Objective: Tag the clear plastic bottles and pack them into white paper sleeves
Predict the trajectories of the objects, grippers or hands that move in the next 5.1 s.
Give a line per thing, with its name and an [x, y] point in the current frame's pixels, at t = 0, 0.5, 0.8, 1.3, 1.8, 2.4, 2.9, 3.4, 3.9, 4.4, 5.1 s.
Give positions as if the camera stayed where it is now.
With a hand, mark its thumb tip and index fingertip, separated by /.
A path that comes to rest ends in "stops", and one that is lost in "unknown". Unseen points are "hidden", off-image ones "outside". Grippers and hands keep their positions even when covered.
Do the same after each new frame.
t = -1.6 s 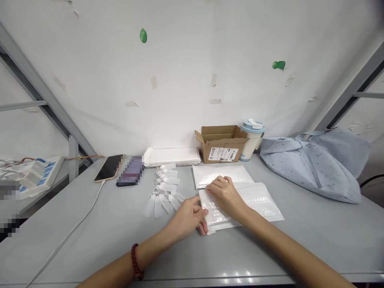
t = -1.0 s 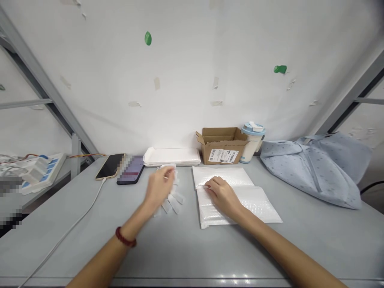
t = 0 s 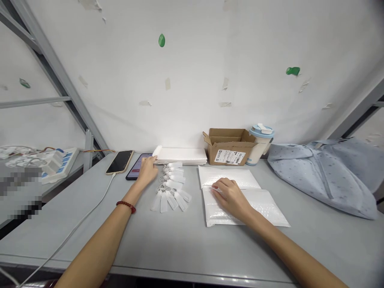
white bubble mailer: [180, 153] [177, 140] [196, 148] [226, 177] [221, 182] [232, 197] [231, 188] stops
small clear plastic bottle: [175, 165] [175, 165] [175, 165] [175, 165] [175, 165] [175, 165] [175, 165] [175, 164] [174, 162] [199, 182] hidden
left hand: [154, 165]/[159, 157] [148, 150]/[148, 150] [167, 161]/[168, 162] [194, 186]/[199, 186] [190, 174]/[187, 164] [202, 190]/[196, 198] [188, 175]/[184, 184] [162, 166]/[165, 163] [163, 161]/[164, 162] [197, 184]/[200, 186] [169, 176]/[164, 182]
right hand: [215, 189]/[213, 190] [217, 186]/[214, 181] [222, 187]/[220, 178] [220, 188]/[210, 173] [221, 192]/[201, 184] [212, 211]/[203, 181] [219, 195]/[211, 178] [219, 191]/[213, 178] stops

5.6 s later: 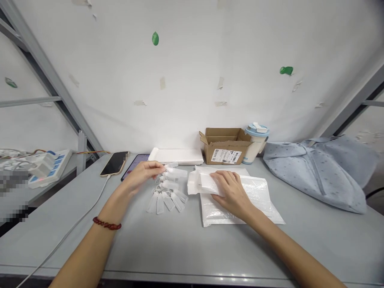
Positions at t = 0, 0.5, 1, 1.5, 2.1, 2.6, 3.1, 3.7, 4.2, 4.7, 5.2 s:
white bubble mailer: [229, 188] [227, 188] [225, 188] [226, 188] [228, 188] [225, 188] [222, 187] [216, 193] [205, 189] [210, 186] [220, 183]
small clear plastic bottle: [176, 171] [200, 189] hidden hidden hidden hidden hidden hidden hidden hidden hidden
small clear plastic bottle: [170, 185] [170, 185] [170, 185] [170, 184] [171, 183] [180, 176] [194, 184] hidden hidden hidden hidden
left hand: [166, 169]/[165, 173] [197, 191]/[201, 199] [159, 182]/[157, 187] [162, 183]/[160, 185] [164, 175]/[160, 180] [177, 172]/[174, 175] [189, 182]/[187, 185] [197, 200]/[191, 199] [195, 191]/[188, 192] [196, 188]/[195, 202] [192, 188]/[197, 184]
right hand: [217, 190]/[210, 177] [215, 191]/[208, 181] [217, 191]/[209, 179] [216, 190]/[210, 179] [216, 191]/[210, 179] [216, 191]/[208, 180] [214, 192]/[210, 179] [209, 204]/[199, 191] [211, 197]/[196, 185] [218, 192]/[203, 181] [218, 188]/[208, 189]

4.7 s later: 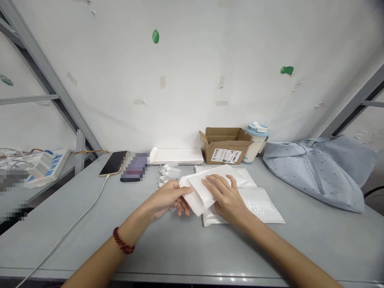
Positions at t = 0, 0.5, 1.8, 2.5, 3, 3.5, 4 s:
white bubble mailer: [213, 186] [223, 183] [237, 175] [238, 171] stops
white bubble mailer: [176, 154] [176, 154] [177, 156] [173, 153] [195, 169] [194, 168] [224, 190]
left hand: [197, 188]/[196, 202] [193, 188]/[198, 184] [184, 162]/[187, 160] [181, 152]/[184, 151] [201, 192]/[210, 188] [170, 162]/[171, 159] [198, 197]/[200, 187]
right hand: [219, 192]/[204, 181] [219, 188]/[208, 189] [220, 181]/[219, 174] [219, 179]/[218, 169] [220, 186]/[208, 177] [224, 185]/[207, 176] [211, 204]/[205, 174]

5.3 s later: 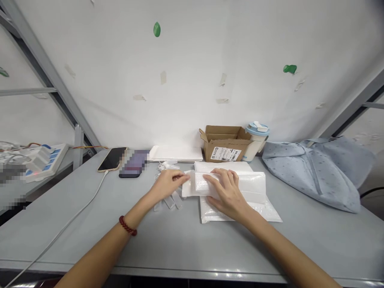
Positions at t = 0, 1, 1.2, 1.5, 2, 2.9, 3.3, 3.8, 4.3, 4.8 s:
small clear plastic bottle: [173, 167] [174, 159] [181, 166] [200, 176] hidden hidden hidden hidden hidden hidden
small clear plastic bottle: hidden hidden hidden hidden [171, 167] [173, 167] [172, 164] [182, 170] [195, 180] hidden
left hand: [188, 176]/[182, 185] [161, 156]/[165, 154] [169, 160]/[173, 160] [190, 178]/[196, 177] [161, 161]/[165, 161] [163, 165]/[165, 164] [164, 159]/[165, 159] [175, 163]/[175, 164] [188, 177]/[193, 177] [194, 188]/[198, 199]
right hand: [212, 191]/[205, 177] [212, 188]/[210, 172] [212, 187]/[211, 171] [212, 189]/[209, 172] [211, 188]/[209, 173] [211, 188]/[209, 173] [211, 187]/[210, 172] [212, 188]/[210, 173] [212, 188]/[209, 174] [210, 193]/[204, 179]

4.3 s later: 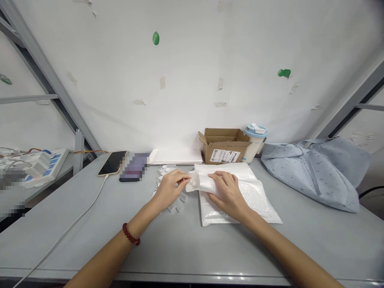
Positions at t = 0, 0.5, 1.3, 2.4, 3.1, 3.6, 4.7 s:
white bubble mailer: [227, 188] [229, 191] [227, 187] [227, 192] [226, 192] [219, 194] [229, 188]
small clear plastic bottle: hidden [173, 170] [172, 171] [199, 186] hidden hidden hidden
left hand: [188, 180]/[193, 180] [194, 191]/[198, 202] [163, 170]/[166, 168] [194, 187]/[197, 186] [192, 182]/[187, 176] [198, 194]/[190, 194] [190, 185]/[196, 185]
right hand: [212, 191]/[209, 177] [210, 195]/[204, 181] [213, 189]/[211, 175] [211, 195]/[205, 181] [210, 195]/[205, 181] [210, 204]/[201, 185] [214, 195]/[200, 192]

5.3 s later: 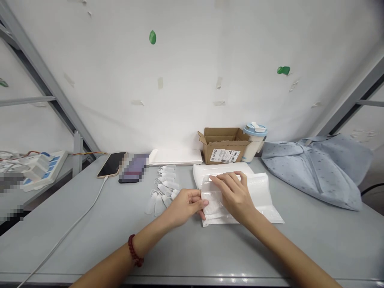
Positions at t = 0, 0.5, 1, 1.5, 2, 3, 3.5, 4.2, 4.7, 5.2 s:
white bubble mailer: [175, 155] [175, 155] [175, 155] [176, 153] [175, 154] [207, 172] [230, 187] stops
small clear plastic bottle: [181, 195] [181, 195] [181, 195] [181, 195] [181, 195] [181, 195] [181, 195] [181, 195] [181, 196] [175, 182]
left hand: [213, 201]/[210, 207] [203, 196]/[203, 189] [149, 168]/[156, 164] [149, 169]/[159, 159] [143, 159]/[155, 156] [177, 167]/[178, 162] [198, 195]/[197, 199] [171, 192]/[173, 191] [171, 193]/[172, 194] [165, 176]/[164, 179]
right hand: [226, 183]/[210, 177] [211, 187]/[209, 186] [212, 189]/[209, 186] [212, 189]/[209, 186] [213, 186]/[210, 177] [223, 184]/[216, 188] [211, 203]/[205, 173] [210, 192]/[208, 176] stops

